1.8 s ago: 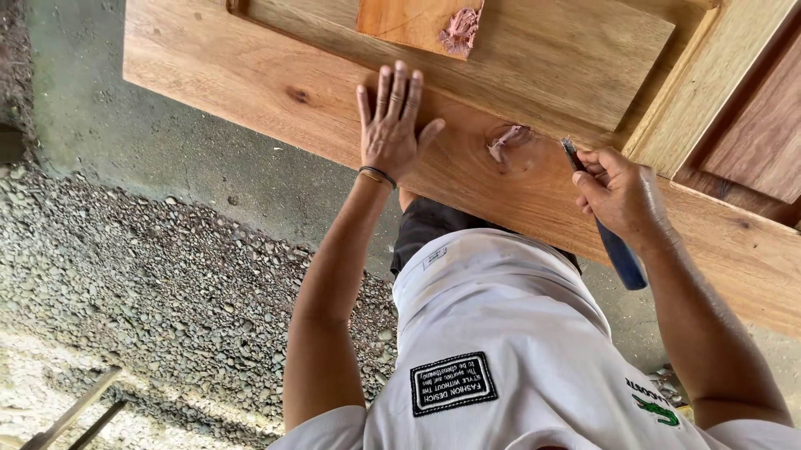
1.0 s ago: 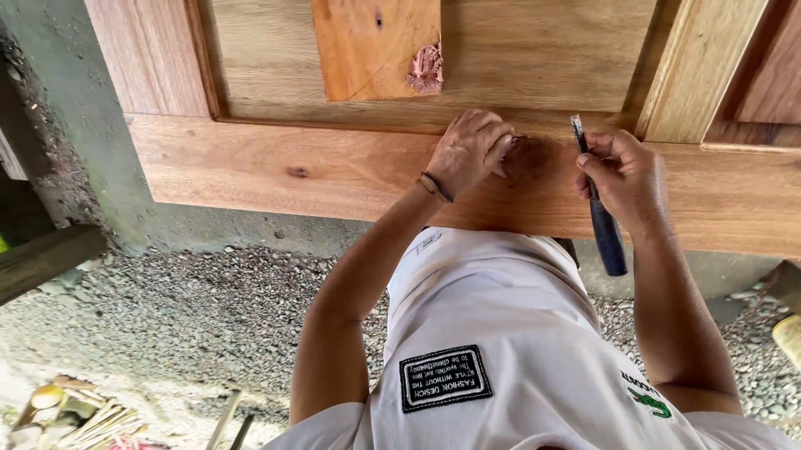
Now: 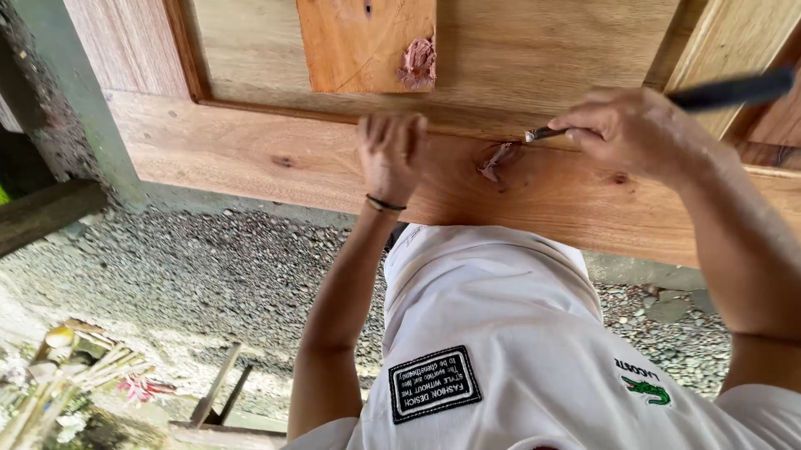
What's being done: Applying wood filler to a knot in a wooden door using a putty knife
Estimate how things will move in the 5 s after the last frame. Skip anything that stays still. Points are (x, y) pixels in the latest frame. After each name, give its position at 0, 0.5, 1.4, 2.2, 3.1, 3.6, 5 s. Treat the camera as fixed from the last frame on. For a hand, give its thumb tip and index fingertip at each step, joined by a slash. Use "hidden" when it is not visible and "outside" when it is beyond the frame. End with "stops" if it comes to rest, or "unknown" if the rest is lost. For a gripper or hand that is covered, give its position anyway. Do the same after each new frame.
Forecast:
dark-handled putty knife (chisel): (663, 103) (564, 61) (539, 62) (540, 59) (580, 37) (512, 75) (535, 141)
left hand: (424, 122)/(419, 120) (366, 146)/(350, 133) (362, 148)/(350, 130) (361, 147)/(351, 130) (358, 147)/(348, 130) (378, 114)/(321, 94) (386, 96)/(325, 72)
right hand: (576, 134)/(552, 121) (539, 121)/(527, 130) (539, 113)/(535, 125) (539, 109)/(532, 126) (492, 68)/(471, 50) (467, 73)/(458, 58) (459, 119)/(458, 113)

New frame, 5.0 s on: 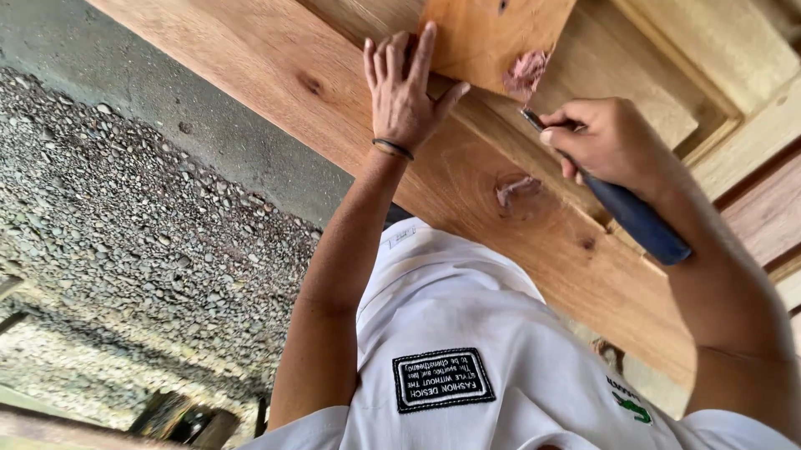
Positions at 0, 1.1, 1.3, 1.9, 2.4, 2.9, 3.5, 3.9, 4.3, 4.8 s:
dark-handled putty knife (chisel): (601, 186) (604, 120) (596, 121) (597, 122) (607, 115) (595, 162) (565, 160) (597, 182) (653, 150) (616, 129)
right hand: (546, 137)/(537, 132) (570, 164)/(557, 170) (570, 165)/(566, 176) (582, 159)/(571, 174) (584, 152)/(565, 166) (558, 106)/(560, 91) (533, 103)/(535, 94) (544, 132)/(540, 128) (586, 180)/(567, 167) (583, 165)/(554, 169)

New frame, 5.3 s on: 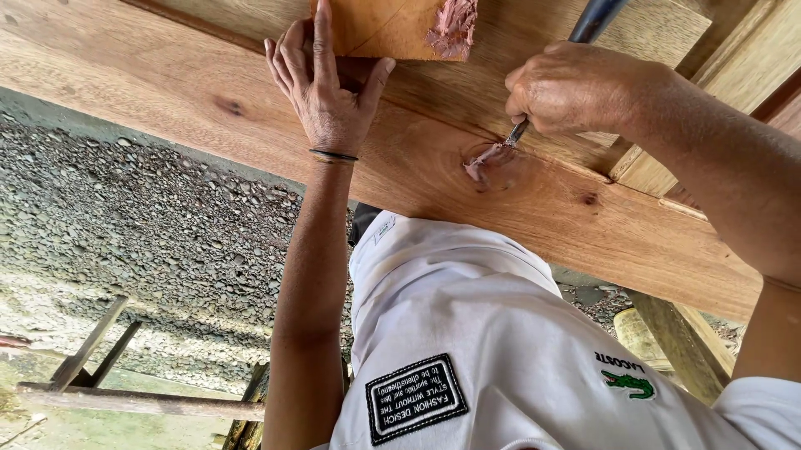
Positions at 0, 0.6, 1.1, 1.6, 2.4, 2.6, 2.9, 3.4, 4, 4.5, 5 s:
dark-handled putty knife (chisel): (566, 59) (573, 61) (572, 51) (560, 59) (556, 57) (555, 57) (554, 55) (559, 58) (608, 68) (565, 56) (558, 55)
right hand: (545, 113)/(540, 123) (556, 113)/(547, 125) (547, 110)/(539, 117) (539, 112)/(527, 124) (536, 111)/(528, 121) (538, 112)/(528, 119) (538, 110)/(528, 120) (538, 112)/(530, 121) (561, 117)/(534, 125) (542, 111)/(520, 122) (546, 109)/(537, 120)

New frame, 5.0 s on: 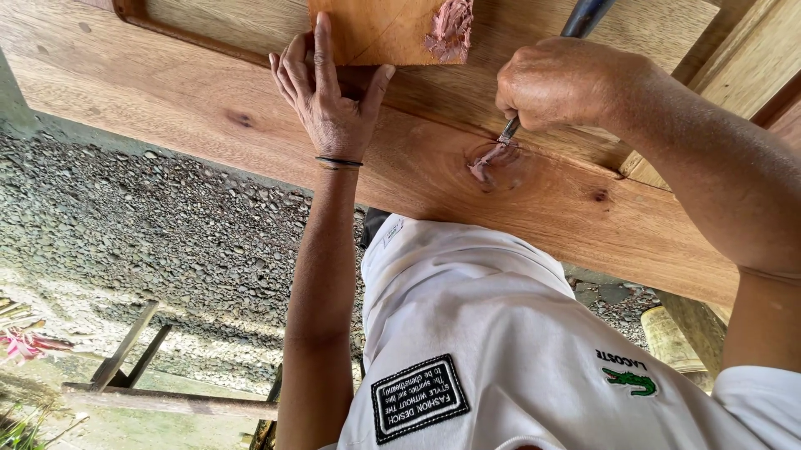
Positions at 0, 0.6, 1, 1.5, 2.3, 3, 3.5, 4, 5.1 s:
dark-handled putty knife (chisel): (557, 53) (630, 148) (527, 243) (473, 256) (444, 225) (437, 198) (430, 187) (422, 190) (435, 204)
square wooden board with pink filler: (390, 26) (391, 15) outside outside stops
left hand: (392, 64)/(321, 20) (392, 60)/(321, 13) (399, 79)/(349, 21) outside outside outside outside outside outside
right hand: (548, 108)/(539, 119) (554, 127)/(560, 136) (528, 190)/(538, 174) (499, 203)/(507, 195) (489, 183)/(498, 179) (483, 159)/(491, 155) (475, 155)/(480, 156) (468, 156)/(468, 159) (484, 166)/(488, 164)

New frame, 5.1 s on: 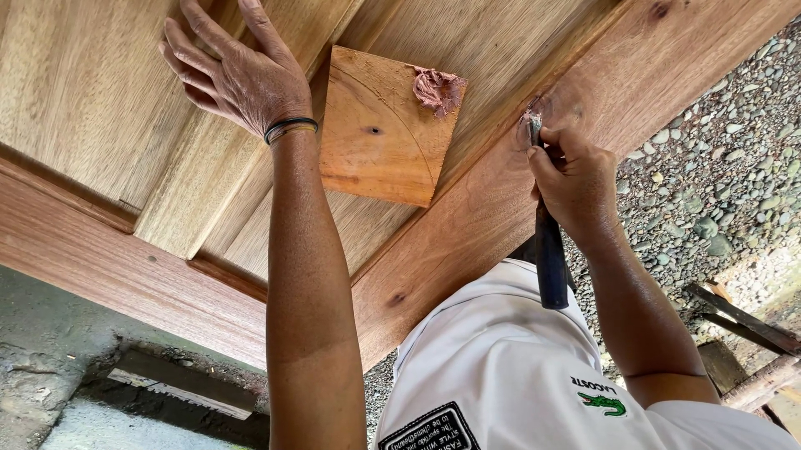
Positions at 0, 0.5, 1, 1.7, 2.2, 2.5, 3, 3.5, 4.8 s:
dark-handled putty knife (chisel): (544, 212) (556, 239) (579, 185) (604, 168) (563, 204) (545, 214) (540, 230) (551, 230) (578, 193)
left hand: (245, 2)/(185, 2) (248, 0)/outside (246, 3)/(184, 3) (246, 7)/(184, 6) (246, 9)/(189, 10) (247, 10)/(190, 11) (247, 9)/(192, 11) (246, 9)/(188, 9) (339, 26)/(235, 10)
right hand: (536, 149)/(537, 144) (530, 175)/(519, 171) (539, 158)/(537, 134) (551, 143)/(542, 131) (543, 157)/(543, 143) (531, 152)/(529, 142) (523, 164)/(518, 165) (527, 167)/(515, 168) (534, 138)/(523, 136)

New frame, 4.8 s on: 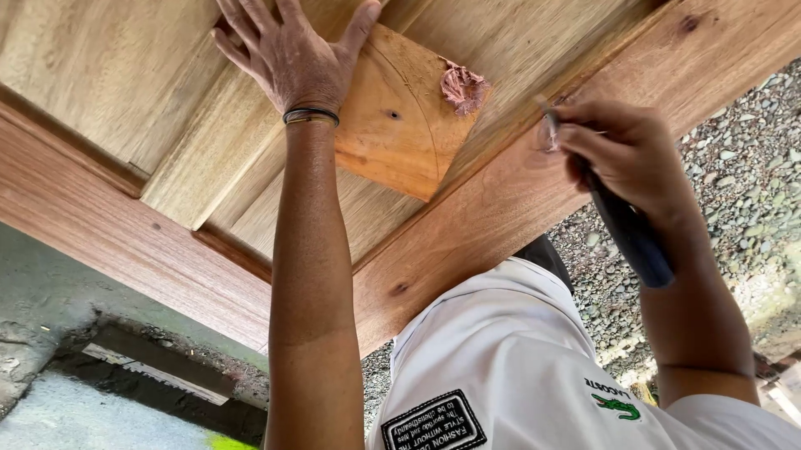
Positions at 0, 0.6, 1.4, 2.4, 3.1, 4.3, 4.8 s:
dark-handled putty knife (chisel): (601, 194) (641, 163) (650, 141) (572, 201) (538, 205) (549, 214) (560, 212)
left hand: (378, 7)/outside outside outside outside (343, 3)/outside stops
right hand: (563, 136)/(552, 134) (590, 142)/(582, 121) (590, 127)/(579, 115) (561, 137)/(561, 135) (537, 150)/(539, 152) (542, 151)/(544, 158) (548, 146)/(547, 155)

